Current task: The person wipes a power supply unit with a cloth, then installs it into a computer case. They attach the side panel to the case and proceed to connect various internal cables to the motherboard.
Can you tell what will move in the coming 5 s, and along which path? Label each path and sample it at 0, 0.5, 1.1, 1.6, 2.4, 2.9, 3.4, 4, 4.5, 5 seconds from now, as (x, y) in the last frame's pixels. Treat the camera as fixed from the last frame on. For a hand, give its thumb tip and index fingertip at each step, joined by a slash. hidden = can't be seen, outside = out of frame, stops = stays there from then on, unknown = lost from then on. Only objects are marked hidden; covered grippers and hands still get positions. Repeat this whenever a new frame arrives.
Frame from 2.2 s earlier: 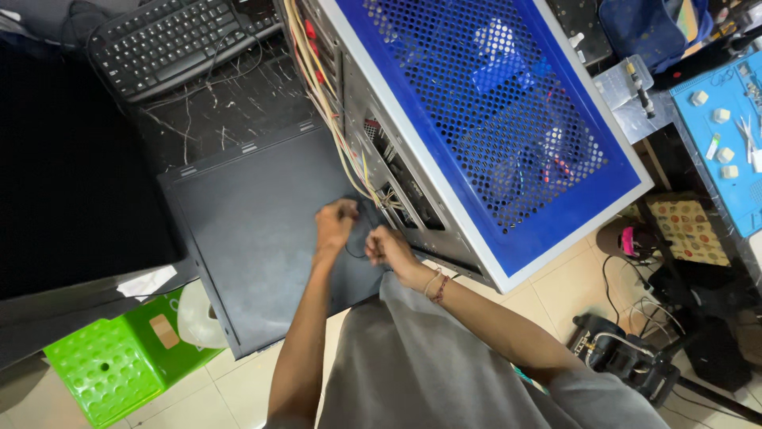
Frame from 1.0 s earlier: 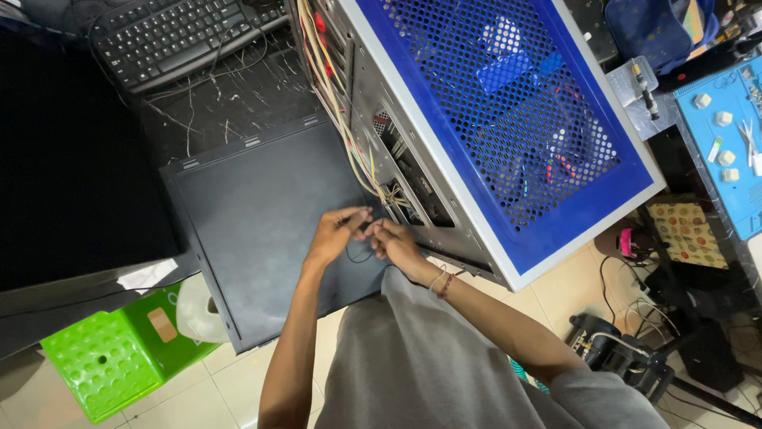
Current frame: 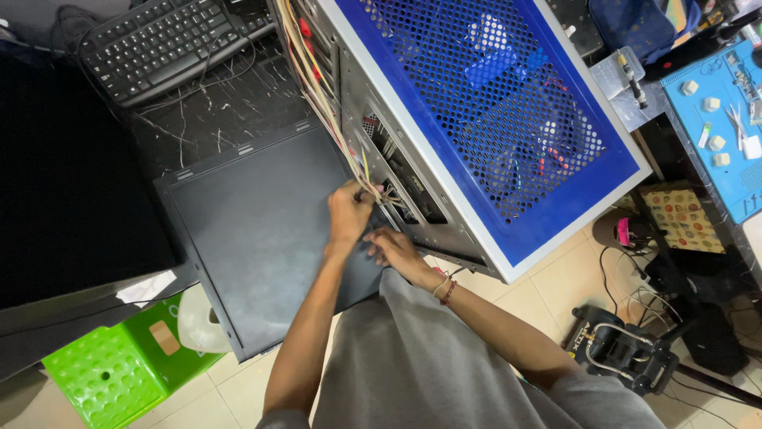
left hand: (379, 196)/(378, 198) (372, 213)/(375, 205) (371, 207)/(376, 204) (371, 211)/(377, 214) (379, 200)/(383, 201) (383, 200)/(388, 193) (372, 213)/(369, 204) (367, 190)/(364, 185) (368, 210)/(368, 201) (386, 237)/(372, 213)
right hand: (372, 241)/(364, 245) (375, 237)/(370, 247) (375, 241)/(369, 247) (375, 243)/(371, 261) (373, 244)/(368, 251) (367, 237)/(374, 227) (370, 216)/(367, 218) (376, 223)/(372, 227) (380, 223)/(370, 228) (382, 224)/(373, 230)

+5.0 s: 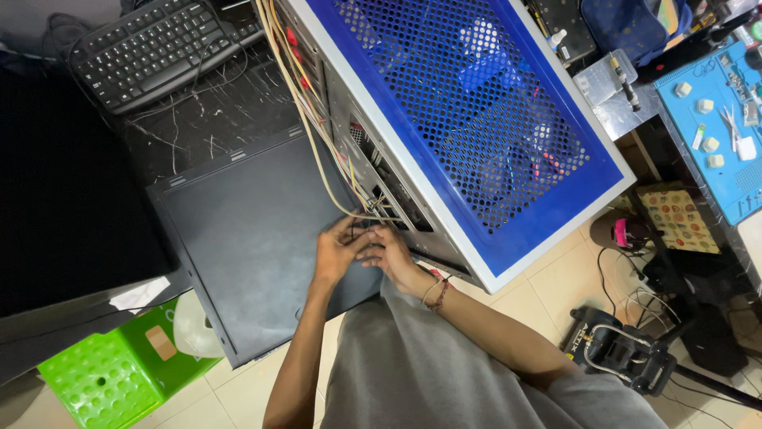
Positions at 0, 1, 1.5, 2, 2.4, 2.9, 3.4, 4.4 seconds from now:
bundle of beige cables: (319, 131) (319, 131) (319, 131) (314, 130) (319, 133) (322, 131) (303, 137) (303, 137)
left hand: (379, 242)/(365, 218) (373, 245)/(374, 209) (353, 235)/(343, 220) (377, 196)/(368, 194) (385, 193)/(374, 198) (383, 193)/(370, 204) (319, 250)/(313, 252) (254, 338)/(246, 339)
right hand: (375, 229)/(366, 235) (379, 233)/(365, 239) (382, 235)/(369, 240) (383, 236)/(369, 241) (382, 239)/(369, 244) (378, 242)/(364, 248) (379, 251)/(365, 266) (356, 290)/(363, 256)

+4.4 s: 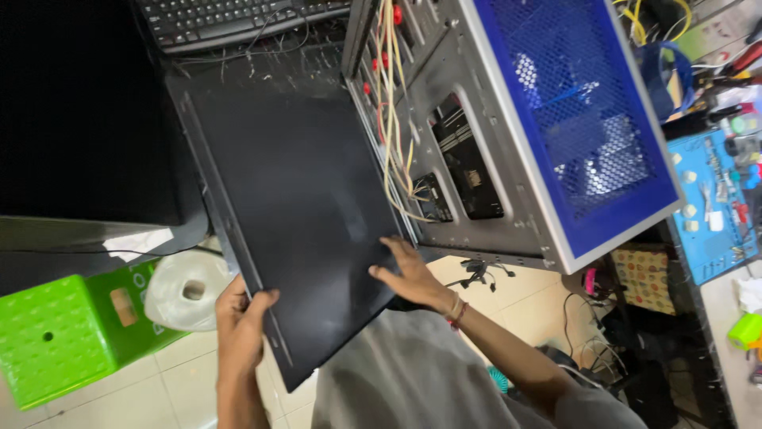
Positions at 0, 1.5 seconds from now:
black case side panel: (298, 214) (378, 148)
left hand: (277, 300)/(271, 299) (421, 225)/(405, 248)
right hand: (374, 277)/(383, 246) (426, 314)/(424, 247)

